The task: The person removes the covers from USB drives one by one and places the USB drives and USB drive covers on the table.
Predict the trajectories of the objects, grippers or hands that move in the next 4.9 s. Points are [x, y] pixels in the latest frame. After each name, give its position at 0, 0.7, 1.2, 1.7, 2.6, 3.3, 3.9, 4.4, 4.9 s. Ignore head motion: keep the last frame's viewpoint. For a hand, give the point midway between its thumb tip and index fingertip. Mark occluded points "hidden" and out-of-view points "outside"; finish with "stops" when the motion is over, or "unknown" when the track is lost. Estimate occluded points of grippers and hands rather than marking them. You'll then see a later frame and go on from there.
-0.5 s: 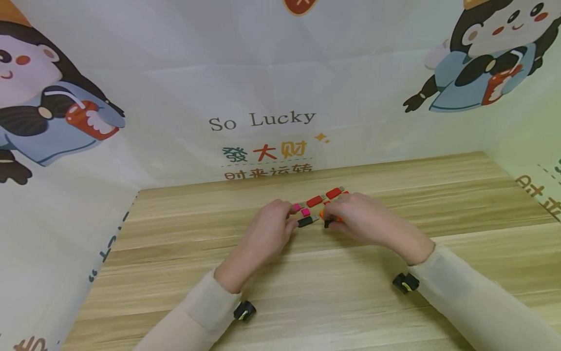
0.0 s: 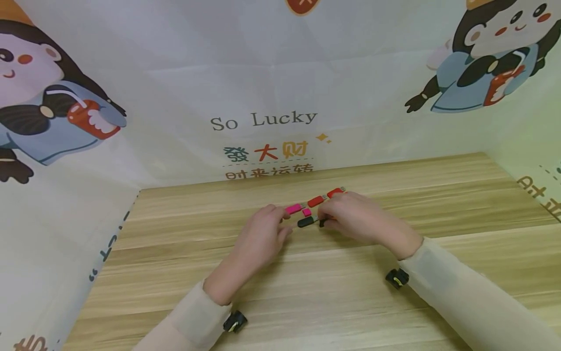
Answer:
left hand: [283, 220] [276, 221] [268, 223] [265, 224] [257, 223] [256, 237] [257, 240] [252, 244] [247, 245]

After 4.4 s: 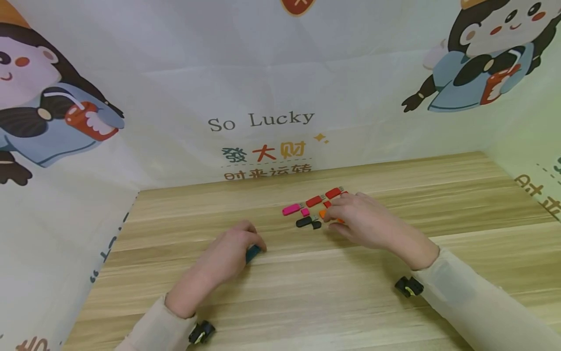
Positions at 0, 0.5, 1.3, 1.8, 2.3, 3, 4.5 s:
blue USB drive: [254, 251] [248, 253] [250, 249] [261, 237] [278, 230] [297, 224] [310, 221]
blue USB cap: [248, 258] [253, 264] [262, 249] [272, 235] [289, 229] [309, 223] [322, 219]
left hand: [251, 244] [245, 246] [247, 247] [258, 235] [272, 227] [292, 222] [304, 219]
right hand: [319, 224] [319, 224] [317, 224] [313, 221] stops

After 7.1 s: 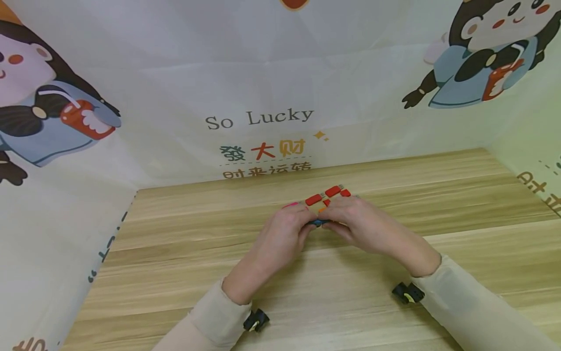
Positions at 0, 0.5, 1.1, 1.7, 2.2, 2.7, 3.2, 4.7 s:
blue USB drive: [313, 222] [312, 220] [311, 218] [310, 218] [309, 220] [312, 222] [321, 227] [345, 225]
blue USB cap: [323, 221] [325, 218] [328, 216] [329, 215] [335, 214] [347, 215] [355, 217] [361, 217]
left hand: [309, 221] [307, 218] [304, 217] [304, 216] [302, 219] [307, 220] [312, 225] [333, 222]
right hand: [311, 222] [311, 219] [313, 218] [314, 217] [321, 216] [332, 216] [339, 218] [346, 218]

